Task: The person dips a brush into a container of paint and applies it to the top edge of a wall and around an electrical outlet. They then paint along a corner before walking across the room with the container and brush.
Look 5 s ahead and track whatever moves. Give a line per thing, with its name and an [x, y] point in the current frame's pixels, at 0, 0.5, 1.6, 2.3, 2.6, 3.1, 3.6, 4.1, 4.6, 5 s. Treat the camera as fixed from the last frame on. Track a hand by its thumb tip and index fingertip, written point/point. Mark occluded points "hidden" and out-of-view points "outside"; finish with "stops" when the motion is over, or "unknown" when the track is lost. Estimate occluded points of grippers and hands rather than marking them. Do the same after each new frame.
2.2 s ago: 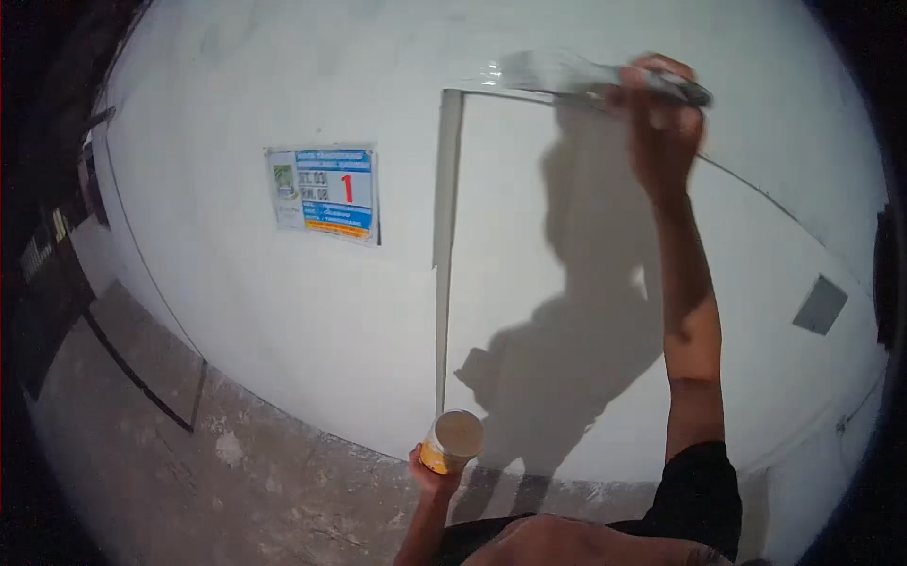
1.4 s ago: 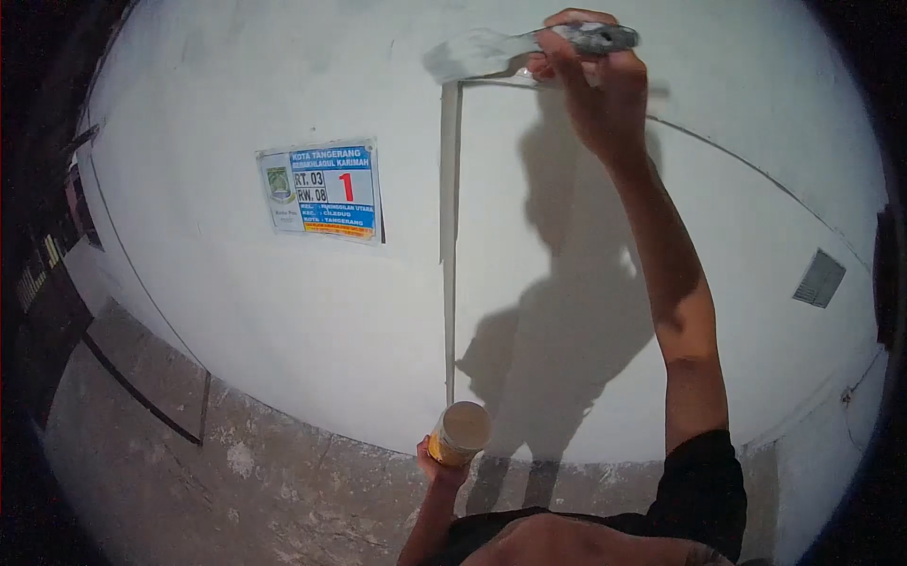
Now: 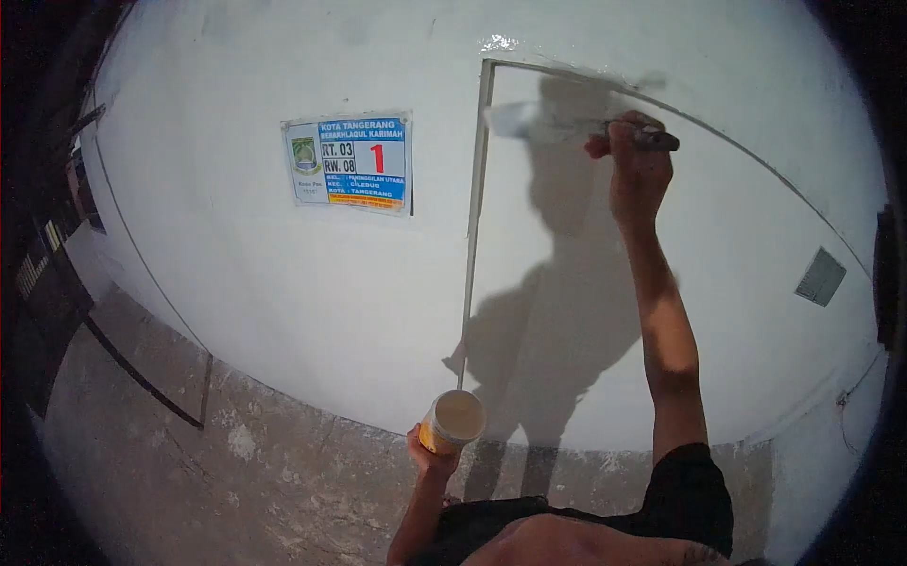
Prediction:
paintbrush with dark handle: [578, 130] [549, 190] [558, 219] [555, 232] [559, 289] [550, 413] [565, 420] [575, 479] [575, 493] [556, 501]
small yellow and white paint container: [453, 422] [448, 421] [445, 424] [446, 423] [447, 425] [450, 440] [489, 450] [508, 494] [507, 507] [494, 502]
left hand: [415, 426]/[439, 412] [412, 426]/[436, 411] [409, 429]/[434, 413] [409, 431]/[435, 413] [410, 430]/[435, 413] [420, 440]/[442, 429] [454, 456]/[477, 442] [483, 507]/[487, 485] [471, 515]/[494, 492] [456, 509]/[479, 492]
right hand: [606, 128]/[607, 120] [587, 179]/[586, 171] [589, 226]/[591, 216] [584, 251]/[592, 240] [575, 305]/[578, 300] [578, 407]/[574, 410] [593, 409]/[593, 405] [579, 484]/[585, 472] [581, 495]/[586, 484] [559, 499]/[561, 492]

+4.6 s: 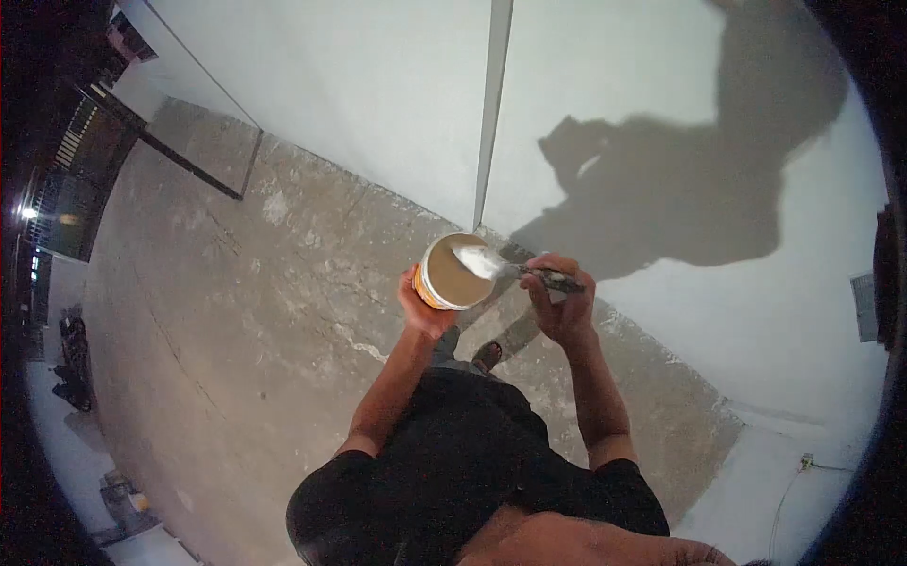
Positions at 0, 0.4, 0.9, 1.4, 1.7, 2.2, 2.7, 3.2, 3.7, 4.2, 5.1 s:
paintbrush with dark handle: [516, 270] [491, 271] [413, 217] [426, 21] hidden hidden hidden hidden hidden hidden hidden
small yellow and white paint container: [455, 273] [448, 266] [409, 224] [400, 161] [407, 160] [395, 146] [399, 152] [398, 154] [396, 158] [392, 163] [389, 163]
left hand: [413, 265]/[449, 250] [405, 258]/[437, 248] [370, 208]/[409, 199] [365, 156]/[402, 148] [370, 155]/[408, 147] [358, 145]/[397, 135] [362, 150]/[398, 139] [360, 153]/[398, 143] [357, 159]/[394, 148] [354, 164]/[389, 152] [350, 163]/[384, 151]
right hand: [523, 278]/[534, 265] [496, 270]/[502, 261] [426, 198]/[434, 194] [450, 6]/[460, 9] unknown

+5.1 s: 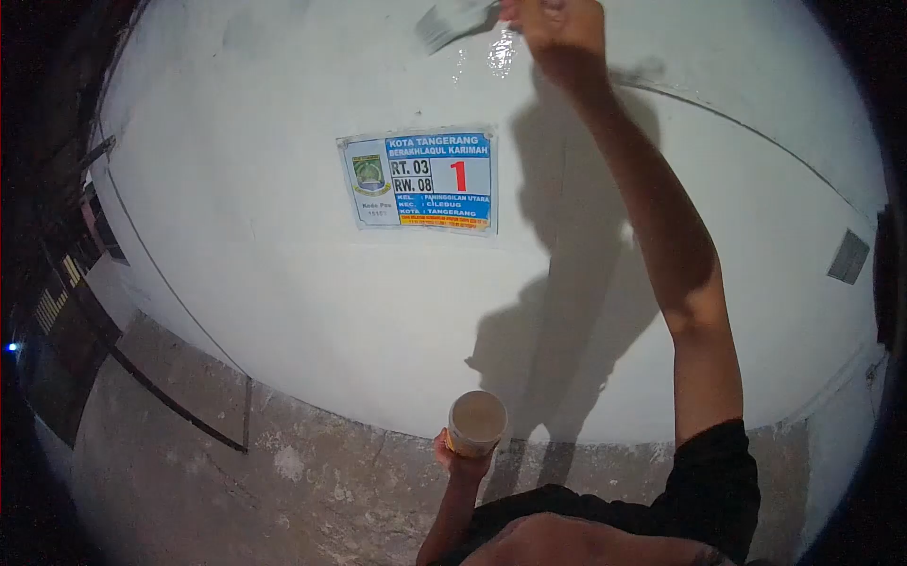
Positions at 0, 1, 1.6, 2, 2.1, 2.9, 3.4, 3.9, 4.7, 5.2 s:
paintbrush with dark handle: [493, 8] outside [476, 3] [439, 21] outside hidden hidden hidden hidden outside
small yellow and white paint container: [476, 423] [472, 424] [472, 425] [466, 426] [468, 427] [473, 428] [460, 429] [458, 427] [469, 424] [469, 425]
right hand: outside outside outside/[491, 1] [451, 5]/[469, 7] outside outside outside outside outside outside

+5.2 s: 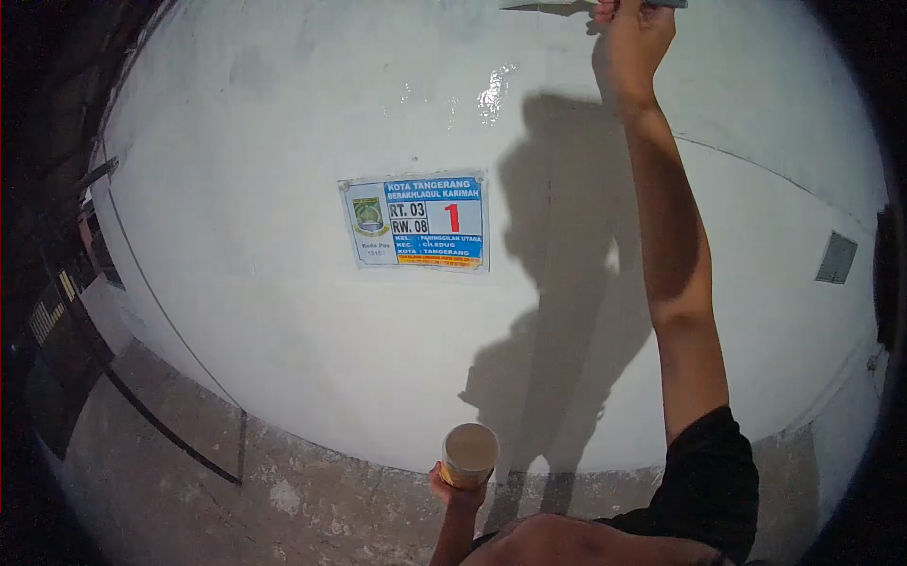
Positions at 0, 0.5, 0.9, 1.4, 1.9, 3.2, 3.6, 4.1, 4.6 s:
paintbrush with dark handle: [588, 3] [562, 3] outside outside outside [576, 450] [569, 455] [578, 454] [581, 458]
small yellow and white paint container: [468, 454] [466, 457] [461, 459] [457, 456] [463, 458] [510, 467] [516, 478] [523, 478] [526, 477]
left hand: [435, 465]/[457, 446] [433, 469]/[455, 449] [432, 469]/[453, 449] [426, 469]/[447, 448] [430, 470]/[451, 449] [482, 468]/[506, 457] [488, 478]/[511, 469] [492, 478]/[512, 470] [496, 473]/[522, 466]
right hand: outside outside outside outside outside [592, 443]/[592, 442] [577, 452]/[581, 447] [584, 453]/[581, 452] [593, 452]/[594, 448]

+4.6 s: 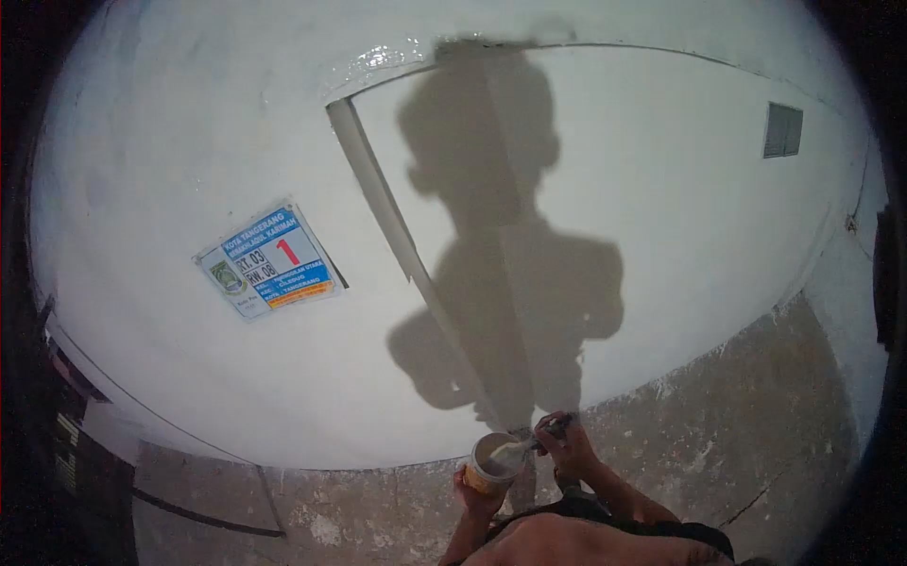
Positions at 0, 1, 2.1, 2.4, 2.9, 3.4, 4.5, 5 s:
paintbrush with dark handle: [529, 443] [548, 373] [579, 79] [579, 80] [602, 163] [647, 407] [774, 493] [814, 478]
small yellow and white paint container: [495, 463] [488, 461] [521, 443] [533, 437] [533, 436] [561, 442] [725, 488] [777, 464]
left hand: [462, 468]/[488, 452] [458, 471]/[478, 452] [494, 463]/[505, 439] [507, 457]/[520, 434] [511, 460]/[527, 438] [528, 449]/[541, 435] [722, 472]/[734, 471] [778, 441]/[783, 450]
right hand: [540, 434]/[542, 428] [575, 346]/[571, 355] [612, 79]/[605, 75] [609, 79]/[601, 80] [642, 164]/[629, 167] [669, 395]/[665, 398] [778, 496]/[776, 495] [820, 481]/[816, 481]

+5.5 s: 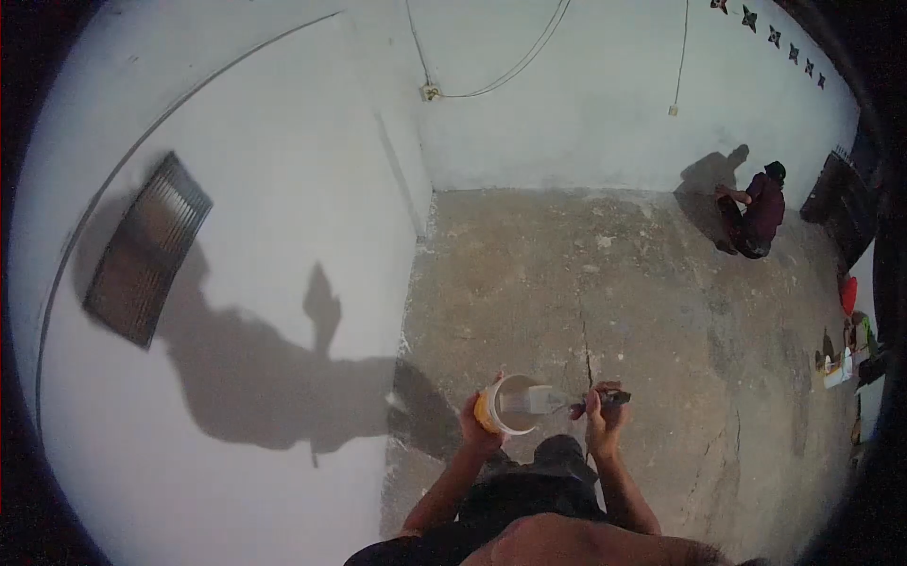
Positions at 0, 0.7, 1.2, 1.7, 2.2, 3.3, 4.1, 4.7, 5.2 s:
paintbrush with dark handle: [567, 400] [481, 191] [438, 133] [427, 88] [440, 68] stops
small yellow and white paint container: [509, 406] [450, 234] [432, 157] [426, 122] [433, 94] [434, 88] [432, 87] [431, 85] hidden
left hand: [482, 400]/[502, 383] [422, 228]/[444, 222] [412, 152]/[429, 149] [409, 117]/[424, 117] [418, 92]/[430, 92] [420, 85]/[431, 87] stops
right hand: [595, 395]/[595, 392] [486, 188]/[487, 186] [438, 135]/[438, 129] [429, 88]/[429, 83] [442, 70]/[443, 66] [446, 63]/[446, 63] stops

